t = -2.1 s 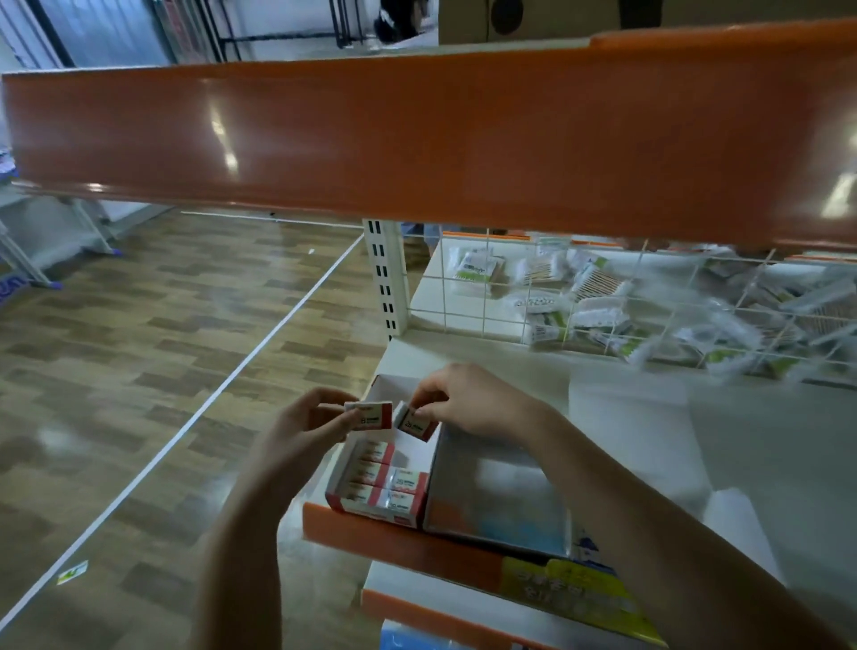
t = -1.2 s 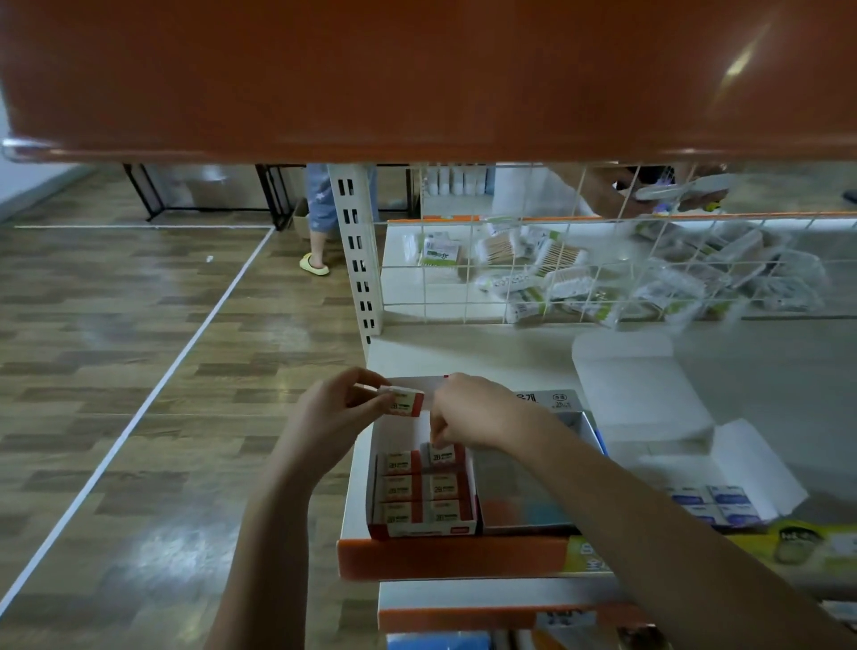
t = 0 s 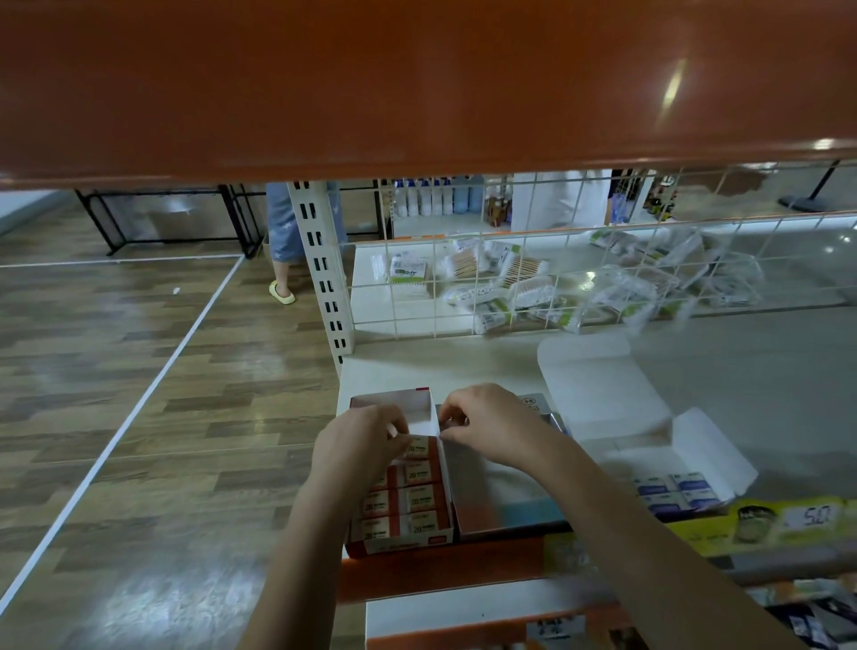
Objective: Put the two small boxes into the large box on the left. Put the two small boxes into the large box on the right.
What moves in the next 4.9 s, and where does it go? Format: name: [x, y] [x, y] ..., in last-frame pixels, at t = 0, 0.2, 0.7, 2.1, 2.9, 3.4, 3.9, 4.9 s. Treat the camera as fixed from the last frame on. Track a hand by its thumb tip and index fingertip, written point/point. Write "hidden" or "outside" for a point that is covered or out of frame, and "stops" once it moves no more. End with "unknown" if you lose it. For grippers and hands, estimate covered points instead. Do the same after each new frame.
small red and white box: [416, 448] [418, 451] hidden hidden hidden hidden [437, 449] [437, 449]
small blue and white box: [418, 430] [461, 427] hidden hidden outside [687, 408] [589, 436] [649, 458]
small blue and white box: hidden hidden hidden hidden outside [740, 392] [611, 464] [649, 488]
left hand: [412, 428]/[406, 427] [412, 435]/[408, 437] [533, 349]/[534, 334] outside outside [662, 419]/[671, 396] [570, 448]/[577, 423] [648, 441]/[644, 426]
right hand: [438, 426]/[437, 418] [441, 425]/[436, 417] [540, 372]/[533, 355] outside outside [753, 401]/[739, 384] [627, 455]/[598, 447] [677, 425]/[651, 416]

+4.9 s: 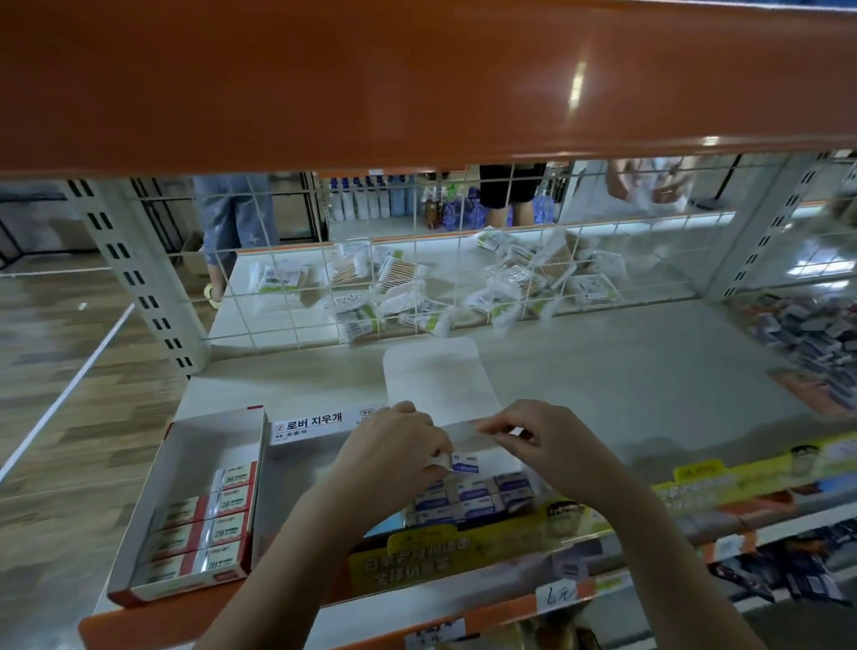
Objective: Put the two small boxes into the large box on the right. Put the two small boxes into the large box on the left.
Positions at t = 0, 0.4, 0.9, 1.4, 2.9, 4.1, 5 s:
small red and white box: hidden hidden hidden hidden [836, 317] [779, 362] [542, 387]
small red and white box: hidden hidden hidden hidden hidden [845, 351] [580, 374]
left hand: [457, 447]/[464, 431] [450, 466]/[445, 472] [464, 455]/[488, 455] [676, 370]/[671, 358] [835, 323]/[835, 302] [764, 374]/[782, 349] [528, 406]/[539, 369]
right hand: [493, 428]/[473, 420] [496, 434]/[479, 427] [499, 426]/[483, 417] [684, 379]/[674, 360] outside [847, 346]/[836, 360] [580, 365]/[571, 368]

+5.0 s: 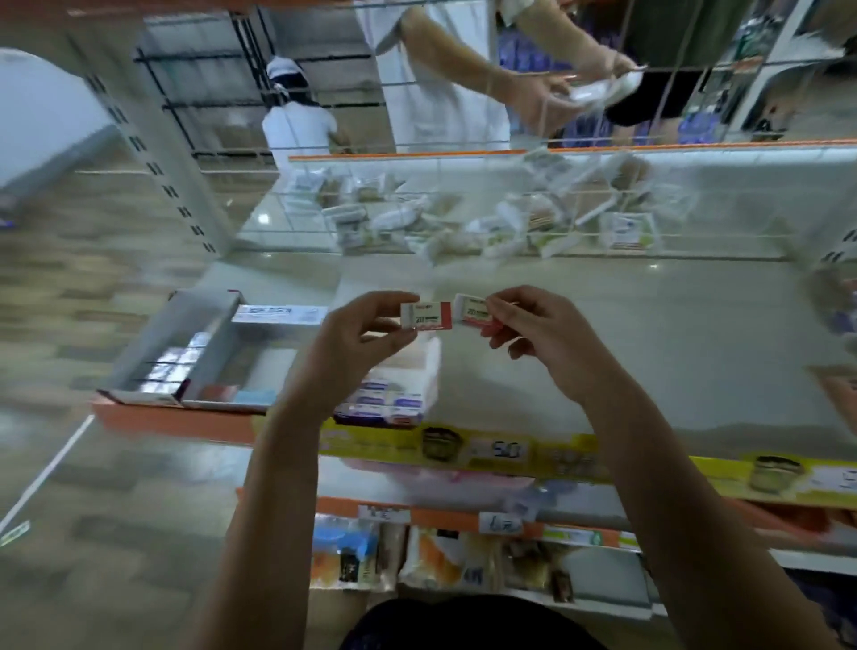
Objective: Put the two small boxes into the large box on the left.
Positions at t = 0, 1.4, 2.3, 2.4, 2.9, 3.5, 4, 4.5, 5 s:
small red and white box: [426, 315] [130, 300] [203, 312] [208, 314] [209, 319] [217, 325] stops
small red and white box: [475, 311] [170, 328] [177, 340] stops
left hand: [412, 332]/[418, 295] [121, 314]/[120, 287] [193, 308]/[206, 294] [200, 308]/[214, 296] [204, 319]/[213, 313] [206, 313]/[216, 314] [377, 231]/[391, 213] [788, 337]/[794, 302] outside
right hand: [487, 304]/[480, 305] [172, 316]/[181, 315] [224, 287]/[230, 275] [230, 291]/[236, 279] [230, 290]/[236, 287] [232, 287]/[235, 279] [409, 232]/[412, 218] [844, 349]/outside outside

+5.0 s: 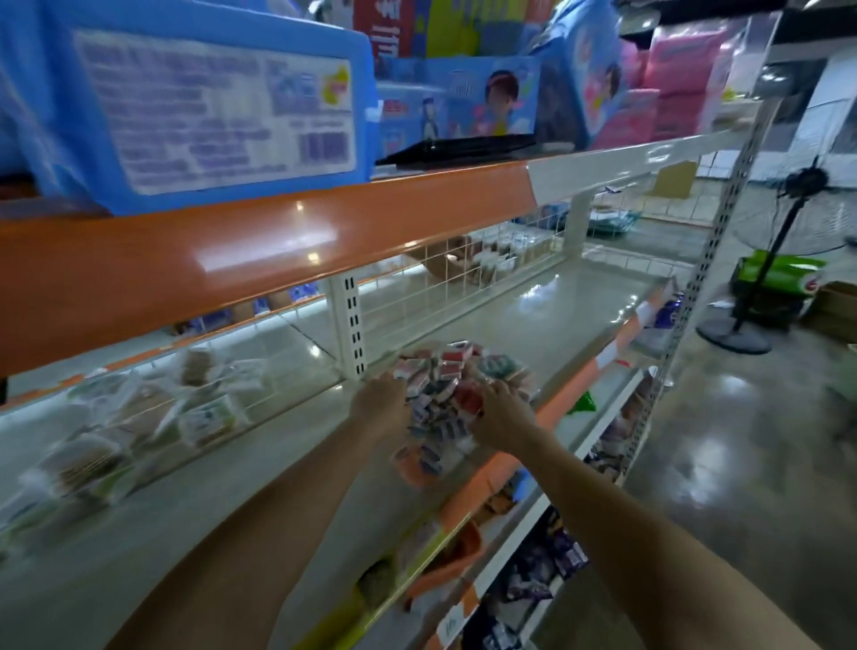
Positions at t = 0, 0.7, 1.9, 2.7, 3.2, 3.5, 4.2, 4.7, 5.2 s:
left hand: [412, 404]/[401, 386] [410, 386]/[404, 383] outside unknown
right hand: [470, 422]/[476, 378] [459, 403]/[471, 377] [15, 600]/[51, 616] unknown

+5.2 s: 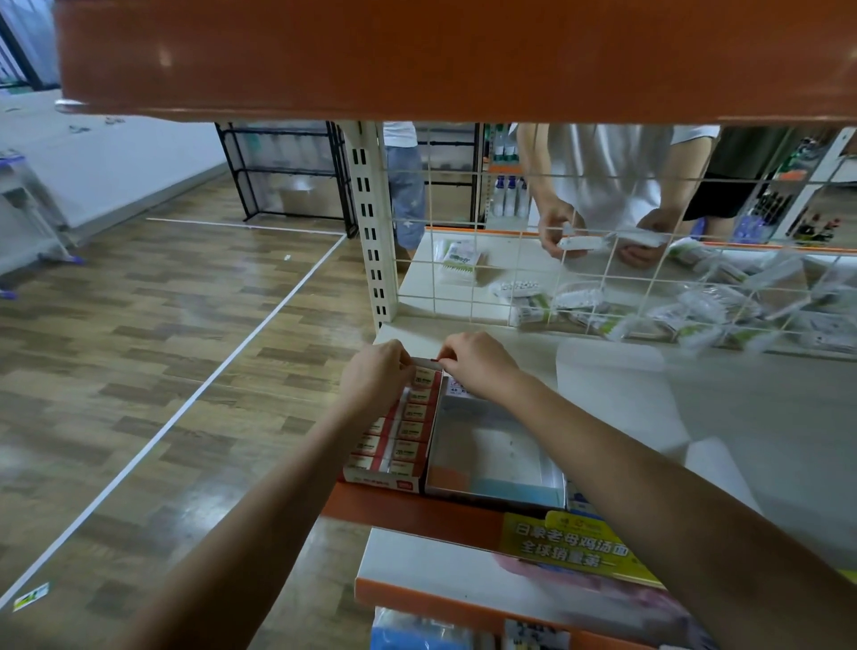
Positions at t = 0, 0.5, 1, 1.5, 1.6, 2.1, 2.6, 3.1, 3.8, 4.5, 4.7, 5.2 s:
small red and white box: hidden hidden hidden hidden hidden hidden hidden outside outside outside outside [615, 358]
small red and white box: hidden hidden hidden hidden hidden hidden hidden outside outside outside outside [698, 348]
left hand: [411, 361]/[406, 362] [411, 360]/[403, 360] [406, 360]/[400, 368] [416, 348]/[416, 344] [447, 329]/[449, 317] [834, 376]/[813, 342] outside outside outside outside outside [587, 343]/[605, 353]
right hand: [441, 355]/[441, 359] [441, 355]/[441, 359] [442, 355]/[441, 357] [442, 355]/[442, 345] [464, 344]/[459, 327] outside outside outside outside outside outside [707, 337]/[699, 343]

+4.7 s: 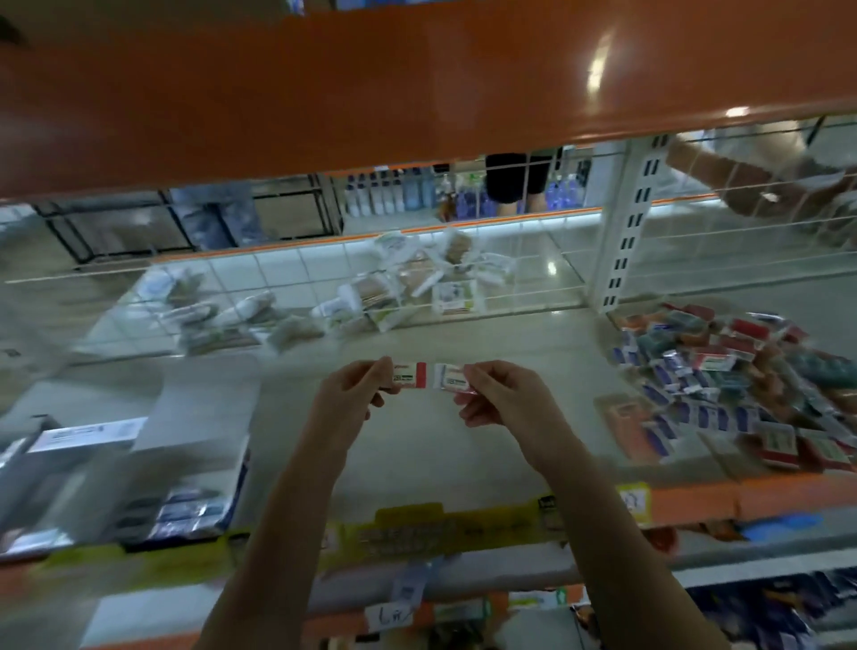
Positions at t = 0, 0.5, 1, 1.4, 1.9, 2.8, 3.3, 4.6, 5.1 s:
small red and white box: [406, 374] [89, 391] outside outside outside outside outside [17, 433] [17, 431]
small red and white box: [454, 377] [174, 363] [2, 418] outside outside outside outside hidden hidden
left hand: [386, 357]/[397, 365] [75, 380]/[78, 388] outside outside outside outside outside [11, 419]/[9, 420] [5, 398]/[18, 398]
right hand: [468, 369]/[456, 378] [178, 351]/[175, 358] [2, 400]/[15, 401] outside outside outside outside/[6, 438] [39, 412]/[45, 411] [38, 394]/[56, 389]

